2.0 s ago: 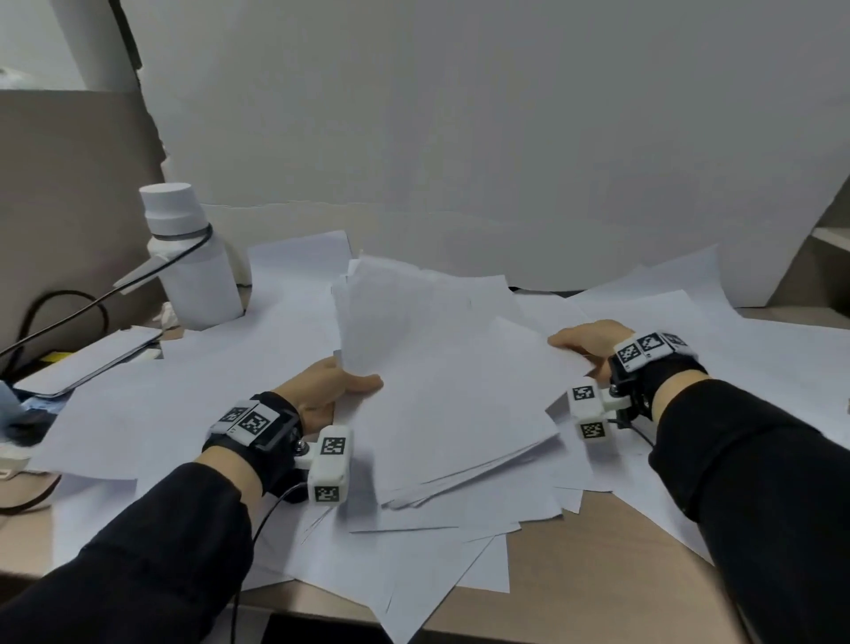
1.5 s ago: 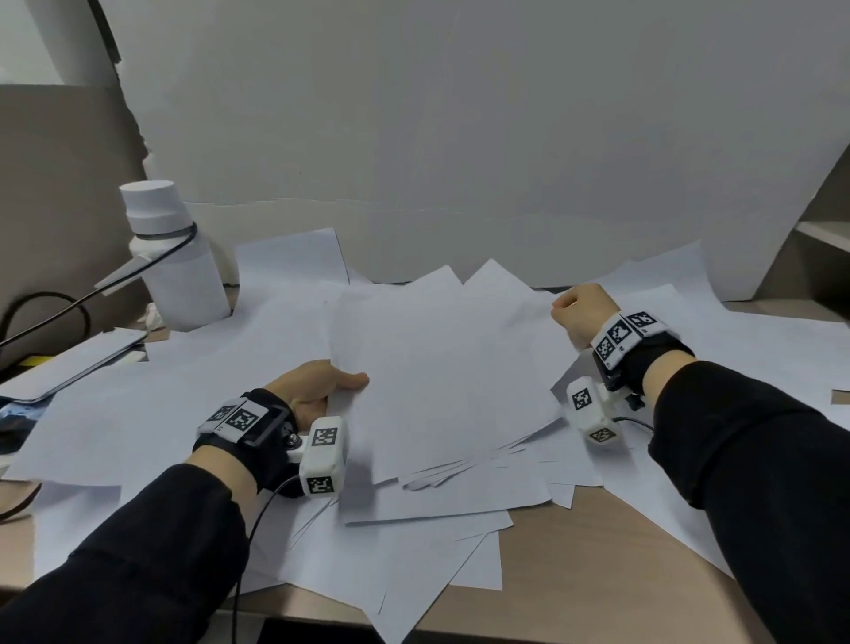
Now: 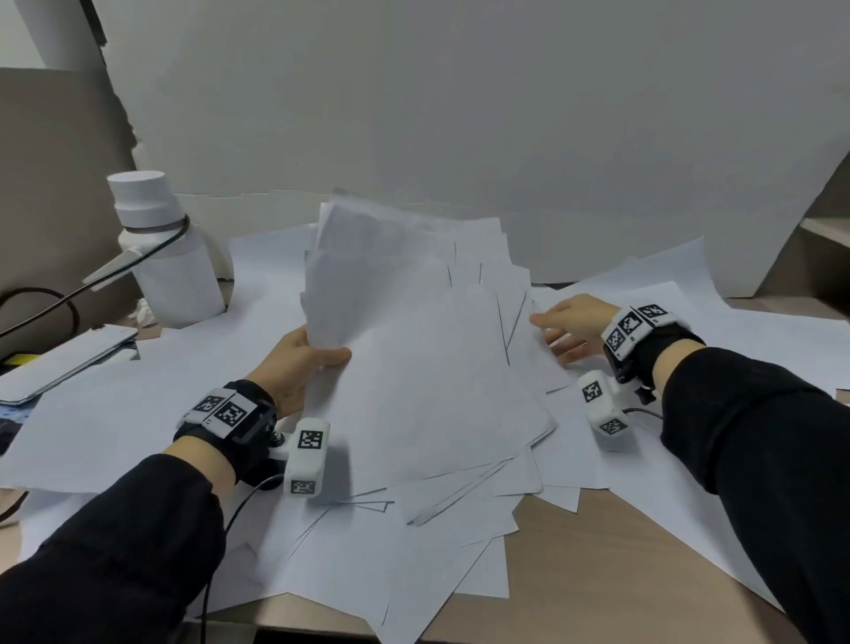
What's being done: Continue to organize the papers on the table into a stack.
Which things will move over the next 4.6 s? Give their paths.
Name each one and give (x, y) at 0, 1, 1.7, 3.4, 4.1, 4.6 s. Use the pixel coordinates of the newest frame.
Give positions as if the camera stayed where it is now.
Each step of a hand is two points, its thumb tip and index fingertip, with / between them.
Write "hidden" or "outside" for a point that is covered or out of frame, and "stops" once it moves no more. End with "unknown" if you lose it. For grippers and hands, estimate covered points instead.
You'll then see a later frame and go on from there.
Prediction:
stack of white paper sheets: (418, 359) (413, 359) (414, 362) (445, 355) (424, 356) (457, 333)
left hand: (346, 360)/(349, 339) (352, 364)/(355, 344) (350, 370)/(352, 349) (390, 378)/(379, 368) (355, 364)/(360, 360) (381, 392)/(383, 395)
right hand: (530, 321)/(541, 332) (520, 347)/(521, 320) (530, 294)/(536, 295) (528, 348)/(540, 355) (529, 285)/(508, 290) (557, 175)/(542, 184)

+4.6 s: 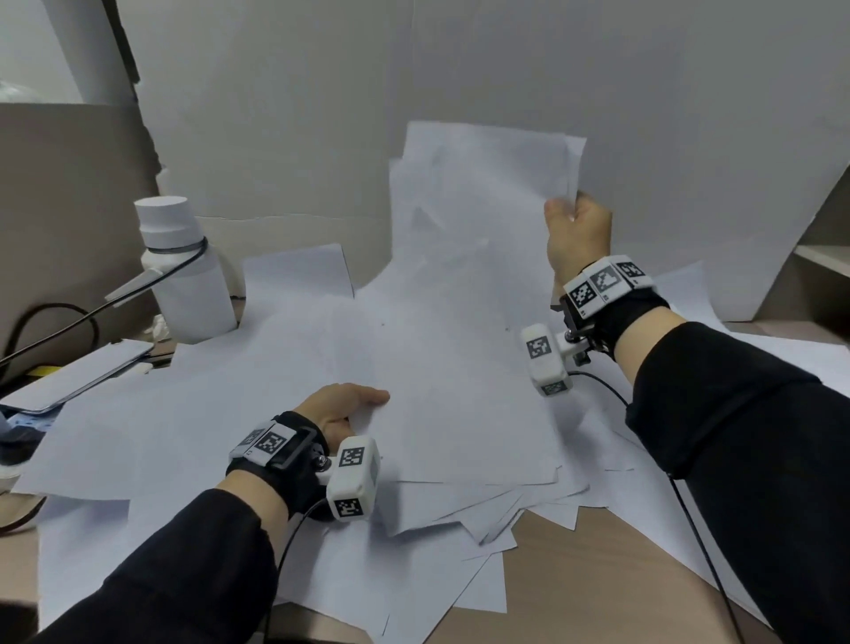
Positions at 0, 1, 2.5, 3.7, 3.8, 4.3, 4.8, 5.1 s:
stack of white paper sheets: (458, 352) (483, 373) (427, 402) (460, 407) (448, 385) (455, 377) (450, 308) (472, 206)
left hand: (384, 408)/(386, 411) (397, 347)/(418, 359) (362, 361)/(377, 379) (406, 399)/(405, 369) (404, 380)/(397, 355) (398, 352)/(393, 345) (400, 317)/(400, 300) (404, 230)/(404, 213)
right hand: (553, 205)/(539, 213) (564, 338)/(570, 340) (486, 329)/(491, 322) (531, 388)/(548, 382) (527, 369)/(551, 361) (524, 287)/(501, 291) (508, 280)/(518, 256) (538, 209)/(541, 194)

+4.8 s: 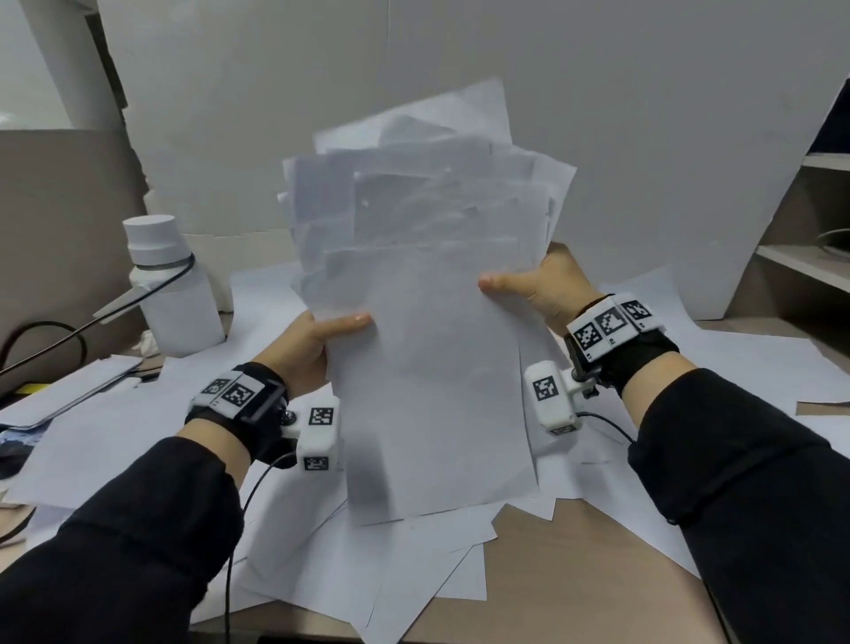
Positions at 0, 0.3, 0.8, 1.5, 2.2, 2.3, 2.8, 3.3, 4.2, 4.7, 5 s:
stack of white paper sheets: (428, 312) (445, 217) (441, 246) (443, 260) (450, 269) (452, 272) (444, 252) (392, 207) (443, 303) stops
left hand: (379, 322)/(380, 307) (382, 240)/(381, 225) (394, 256)/(384, 241) (399, 254)/(398, 237) (413, 283)/(408, 277) (414, 284)/(406, 278) (405, 277)/(399, 258) (362, 251)/(362, 248) (374, 285)/(367, 268) (385, 307)/(373, 291) (376, 295)/(335, 255)
right hand: (481, 284)/(489, 262) (506, 218)/(509, 204) (493, 257)/(509, 238) (493, 256)/(513, 236) (486, 286)/(487, 285) (488, 286)/(491, 276) (492, 270)/(496, 252) (470, 273)/(482, 268) (516, 297)/(513, 281) (521, 311)/(515, 293) (522, 286)/(554, 241)

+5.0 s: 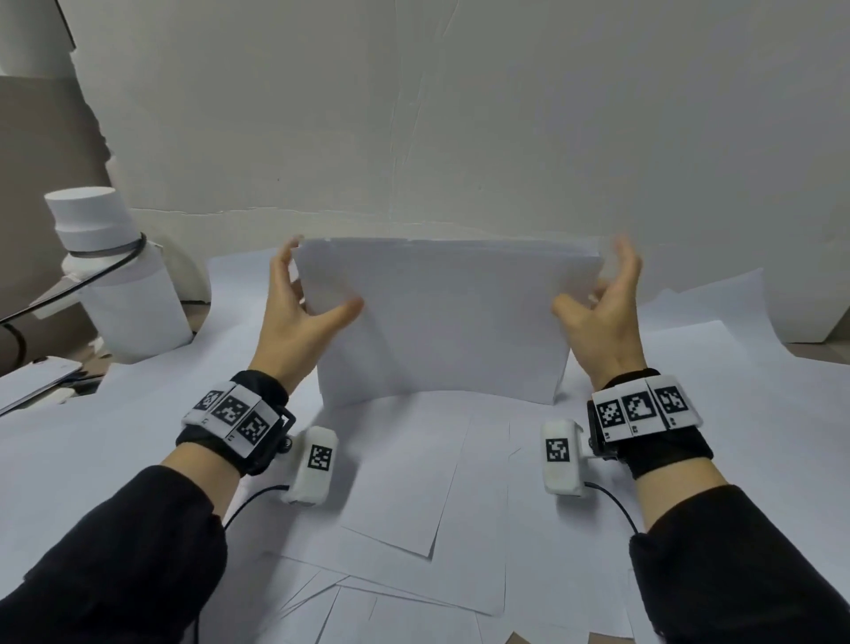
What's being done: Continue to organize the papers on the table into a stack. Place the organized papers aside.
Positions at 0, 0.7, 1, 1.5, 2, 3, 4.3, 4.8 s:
stack of white paper sheets: (449, 319) (445, 320) (446, 308) (437, 310) (522, 237) outside outside outside
loose bunch of white paper sheets: hidden hidden hidden hidden hidden hidden (794, 537) (701, 469)
left hand: (360, 302)/(309, 245) (368, 298)/(352, 277) (359, 286)/(351, 271) (355, 313)/(353, 301) (391, 251)/(369, 278) outside (718, 519)/(669, 472) (552, 496)/(502, 447)
right hand: (561, 298)/(612, 235) (539, 312)/(539, 295) (539, 308)/(534, 296) (528, 331)/(519, 330) (584, 305)/(587, 309) unknown

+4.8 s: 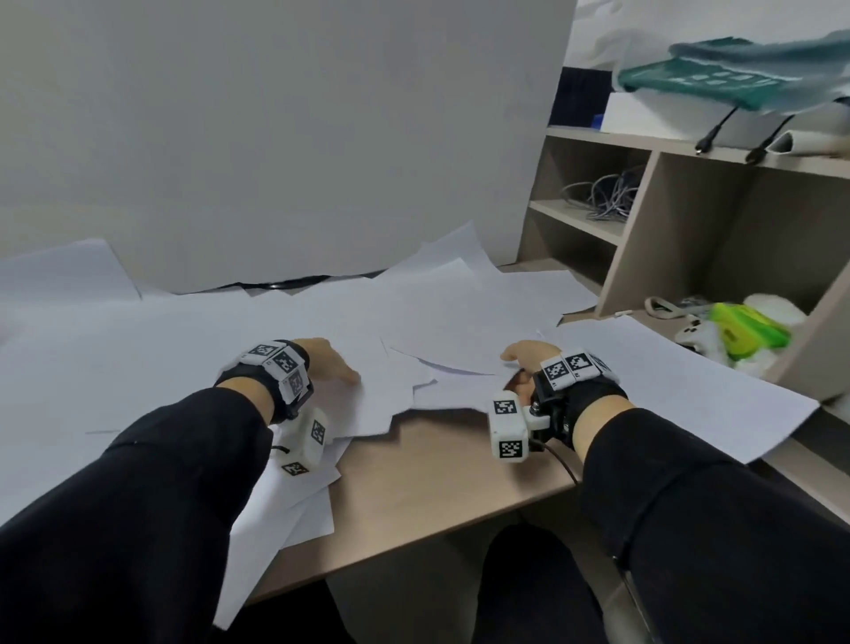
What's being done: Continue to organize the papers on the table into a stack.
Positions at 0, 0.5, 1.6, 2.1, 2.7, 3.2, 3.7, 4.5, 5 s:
loose bunch of white paper sheets: (445, 332) (429, 327) (416, 280) (410, 171) (368, 320) (373, 324) (377, 349) (290, 301) (294, 315)
left hand: (363, 373)/(328, 362) (331, 341)/(328, 335) (288, 348)/(273, 373) (289, 232)/(328, 265) (297, 346)/(295, 333) (248, 326)/(268, 326) (275, 326)/(299, 337) (261, 340)/(258, 323) (261, 350)/(255, 331)

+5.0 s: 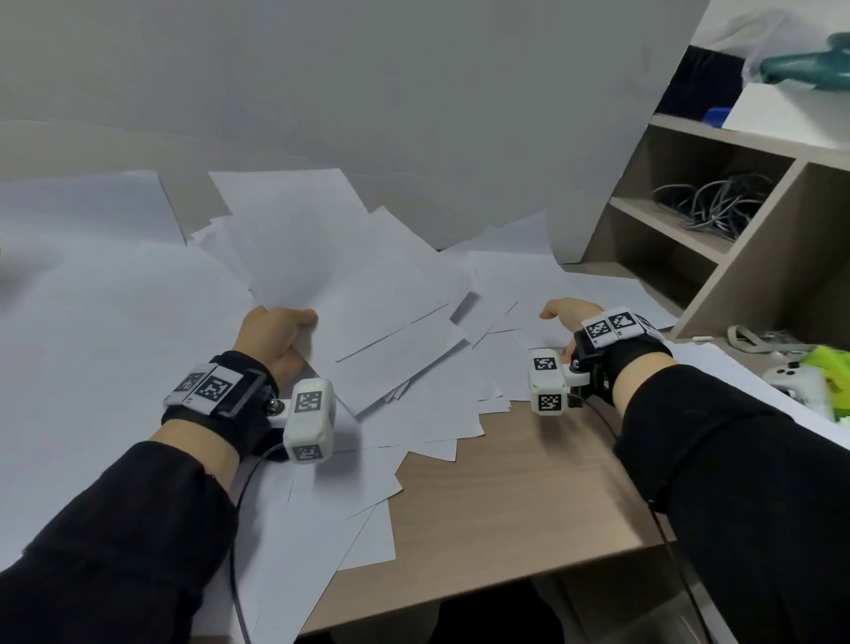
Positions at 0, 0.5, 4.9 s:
loose bunch of white paper sheets: (352, 289) (338, 289) (370, 298)
right hand: (541, 320)/(550, 329) (506, 315)/(513, 319) (537, 312)/(547, 309)

